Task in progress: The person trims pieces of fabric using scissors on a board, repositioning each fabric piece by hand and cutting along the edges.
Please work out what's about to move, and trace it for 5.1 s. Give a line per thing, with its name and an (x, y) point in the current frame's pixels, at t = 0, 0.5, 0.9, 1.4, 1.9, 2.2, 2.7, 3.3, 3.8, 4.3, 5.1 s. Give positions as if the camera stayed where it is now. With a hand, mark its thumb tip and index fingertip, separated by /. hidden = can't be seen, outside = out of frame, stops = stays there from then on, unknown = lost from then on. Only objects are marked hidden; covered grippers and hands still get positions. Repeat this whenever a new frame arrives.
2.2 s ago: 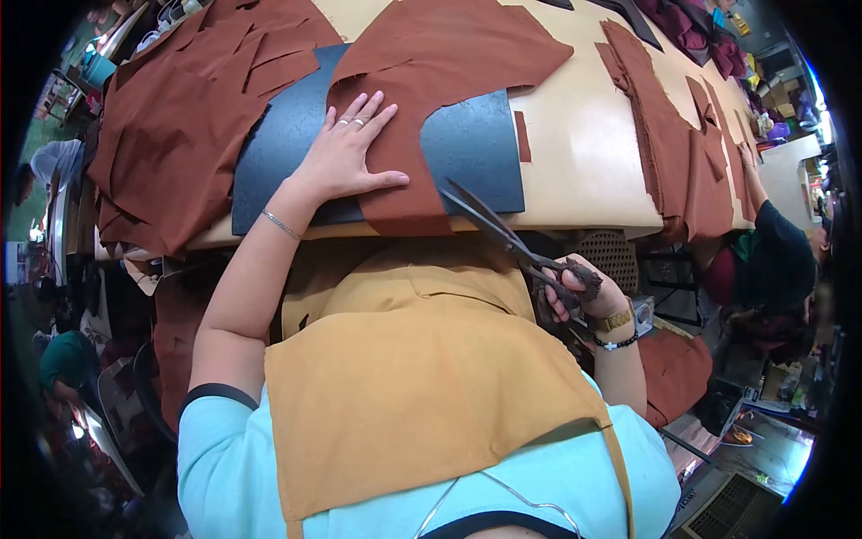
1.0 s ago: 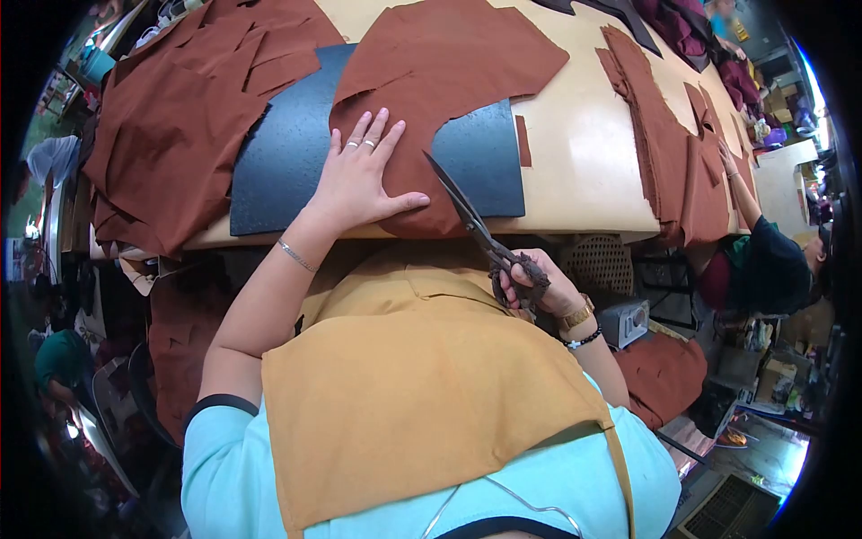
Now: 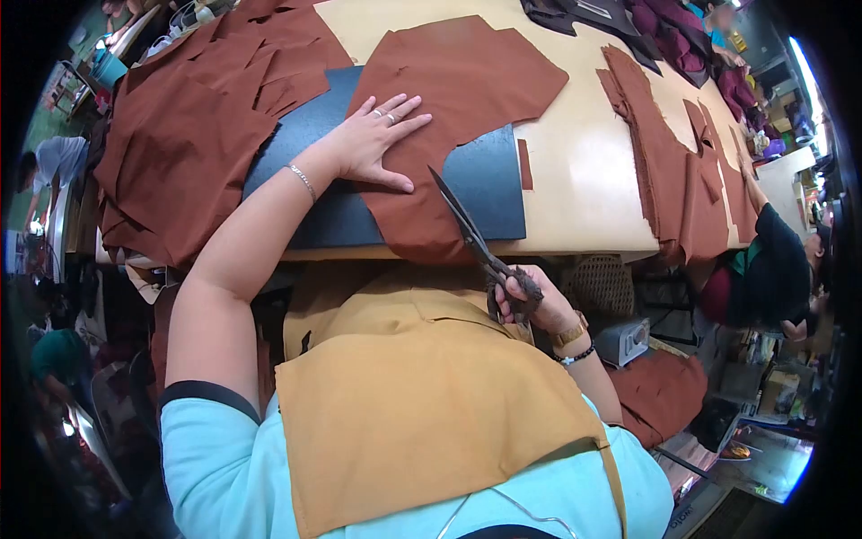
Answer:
large metal scissors with wrapped handles: (483, 252) (482, 247) (482, 246) (482, 245) (485, 243) (484, 244) (485, 243) (486, 244) (487, 240) (488, 237) (491, 231)
rust-brown fabric piece: (444, 86) (432, 88) (420, 92) (406, 100) (411, 92) (398, 99) (377, 111) (367, 119) hidden hidden hidden
left hand: (409, 188)/(427, 117) (413, 196)/(420, 119) (420, 202)/(409, 124) (428, 212)/(406, 137) (419, 178)/(433, 112) unknown
right hand: (504, 280)/(504, 298) (503, 273)/(501, 290) (504, 272)/(500, 289) (505, 273)/(501, 289) (507, 269)/(500, 288) (506, 272)/(499, 291) (505, 270)/(498, 289) (507, 271)/(499, 292) (505, 264)/(494, 285) (505, 260)/(495, 280) (508, 254)/(497, 276)

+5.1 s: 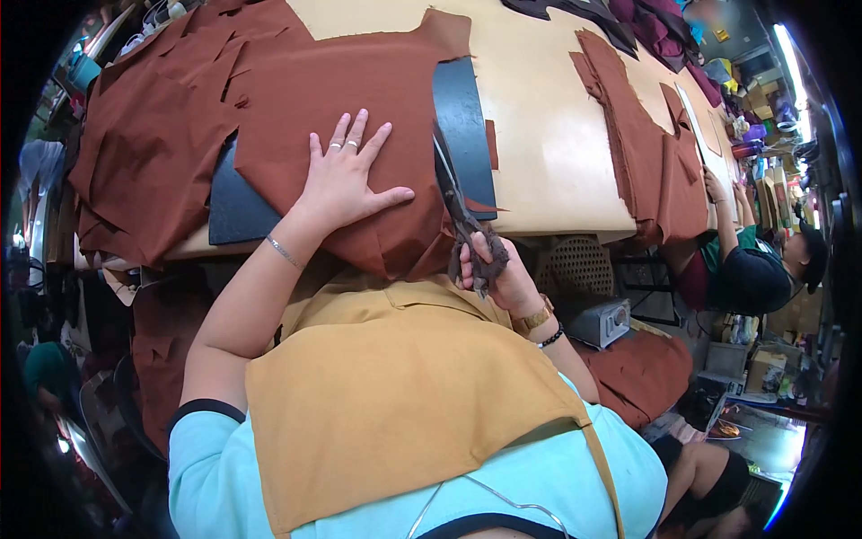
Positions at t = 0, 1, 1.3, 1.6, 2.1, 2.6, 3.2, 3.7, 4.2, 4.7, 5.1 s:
rust-brown fabric piece: hidden hidden (342, 135) (351, 139) (365, 146) (365, 151) (364, 160) (364, 164) (363, 167) (368, 179) (365, 182)

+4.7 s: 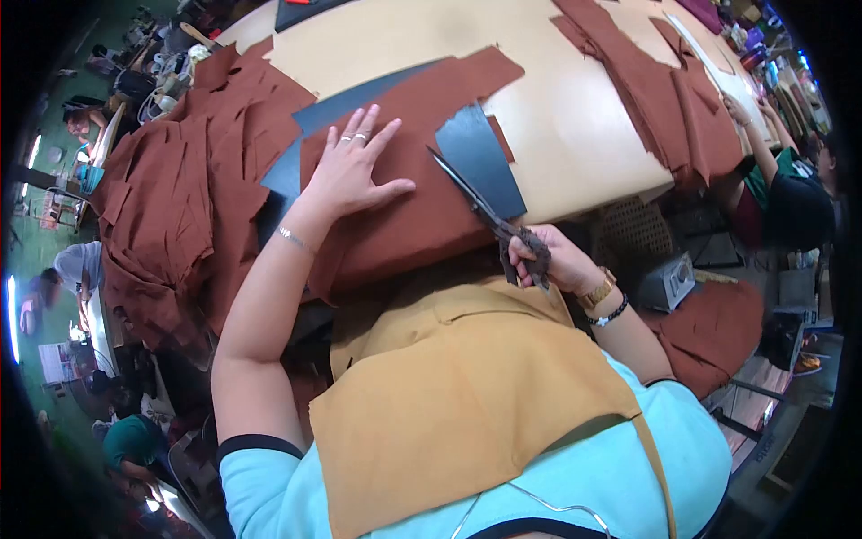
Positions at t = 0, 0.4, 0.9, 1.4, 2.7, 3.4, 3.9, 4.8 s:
large metal scissors with wrapped handles: (490, 217) (484, 211) (479, 208) (480, 208) (473, 206) (471, 202) stops
rust-brown fabric piece: (393, 209) (392, 211) (391, 214) hidden (406, 229) (395, 224) (404, 225) (420, 235)
right hand: (512, 239)/(517, 259) (504, 229)/(505, 253) (499, 224)/(503, 247) (497, 226)/(501, 249) (488, 222)/(489, 240) (484, 221)/(488, 240) (485, 217)/(489, 241) (470, 230)/(471, 246)

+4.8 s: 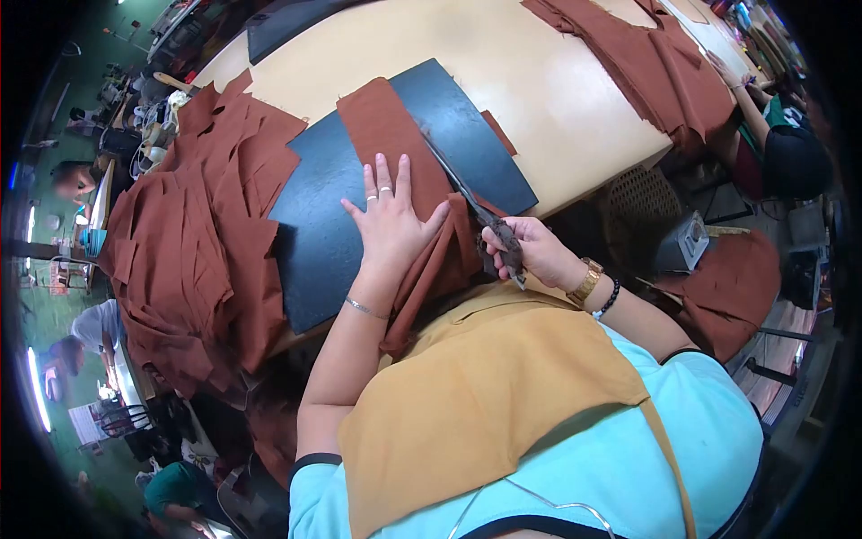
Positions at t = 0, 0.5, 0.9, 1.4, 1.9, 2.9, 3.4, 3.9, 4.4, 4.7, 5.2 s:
large metal scissors with wrapped handles: (475, 208) (476, 208) (473, 205) (470, 196) (496, 184) (536, 197) (535, 197) (534, 196) (532, 191) (525, 184) (516, 174)
rust-brown fabric piece: (435, 243) (440, 253) (445, 261) (447, 257) (433, 251) (407, 262) (393, 267) (392, 268) stops
right hand: (485, 232)/(488, 247) (483, 234)/(484, 249) (480, 227)/(482, 244) (479, 218)/(482, 240) (521, 200)/(515, 231) (557, 224)/(566, 236) (556, 223)/(565, 236) (557, 222)/(561, 232) (552, 215)/(562, 226) (542, 207)/(551, 217) (533, 194)/(543, 206)

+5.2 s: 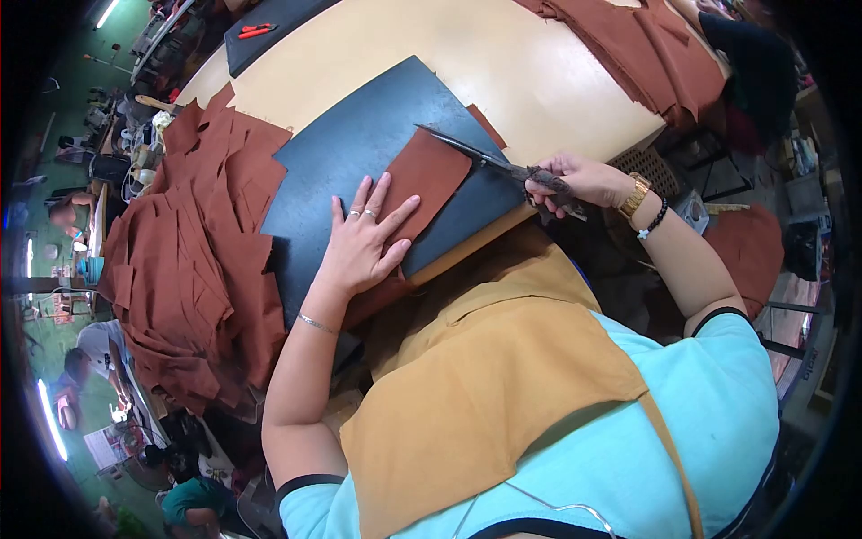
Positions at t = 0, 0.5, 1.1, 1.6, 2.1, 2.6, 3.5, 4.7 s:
large metal scissors with wrapped handles: (506, 168) (502, 161) (578, 94) (561, 58) stops
rust-brown fabric piece: (382, 278) (382, 276) (360, 260) (372, 201) (379, 198) (376, 188) (190, 254) hidden
left hand: (406, 241)/(413, 201) (404, 242)/(412, 201) (348, 161)/(348, 154) (357, 163)/(315, 134) (451, 238)/(409, 195) (419, 239)/(415, 210) (168, 270)/(149, 259) (381, 232)/(366, 203)
right hand: (526, 187)/(537, 199) (520, 179)/(539, 192) (592, 124)/(603, 127) (497, 129)/(488, 100) (529, 137)/(530, 150) (533, 127)/(528, 138) (517, 199)/(507, 153) (696, 239)/(710, 227)

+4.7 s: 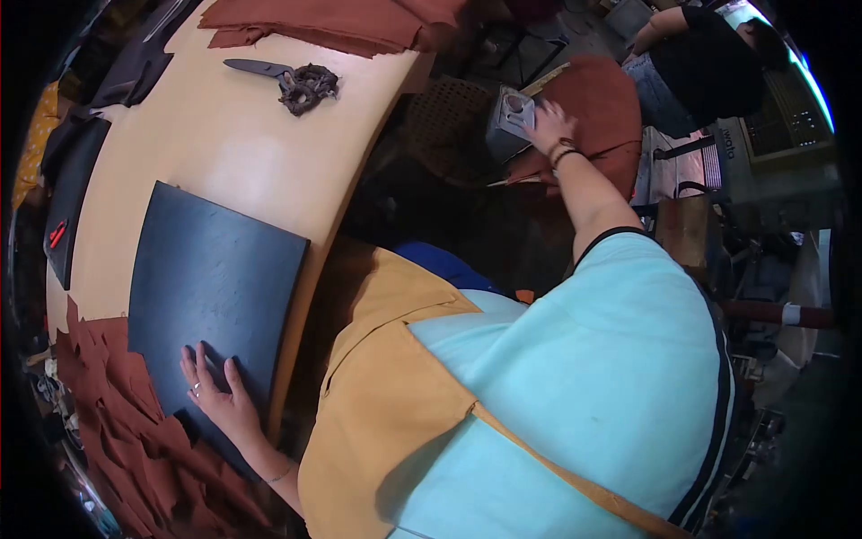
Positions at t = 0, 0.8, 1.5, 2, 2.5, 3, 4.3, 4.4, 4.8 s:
large metal scissors with wrapped handles: (284, 75) (284, 75) (284, 75) (284, 75) (284, 75) (284, 75) (269, 119) (286, 171) (296, 258)
rust-brown fabric piece: (595, 124) (587, 85) (90, 344) (146, 320) (111, 314) (165, 360) (131, 378) (133, 390) (151, 384)
left hand: (225, 362)/(200, 346) (228, 361)/(200, 344) (211, 375)/(155, 383) (165, 349)/(135, 316) (98, 351)/(95, 343) (207, 404)/(173, 387) (200, 372)/(160, 345) (186, 372)/(152, 352) (202, 262)/(187, 240)
right hand: (527, 129)/(535, 109) (589, 30)/(576, 41) (199, 365)/(200, 372) (273, 365)/(290, 373) (191, 177)/(193, 183) (220, 209)/(210, 187) (284, 131)/(283, 141) (304, 186)/(304, 193) (330, 254)/(342, 271)

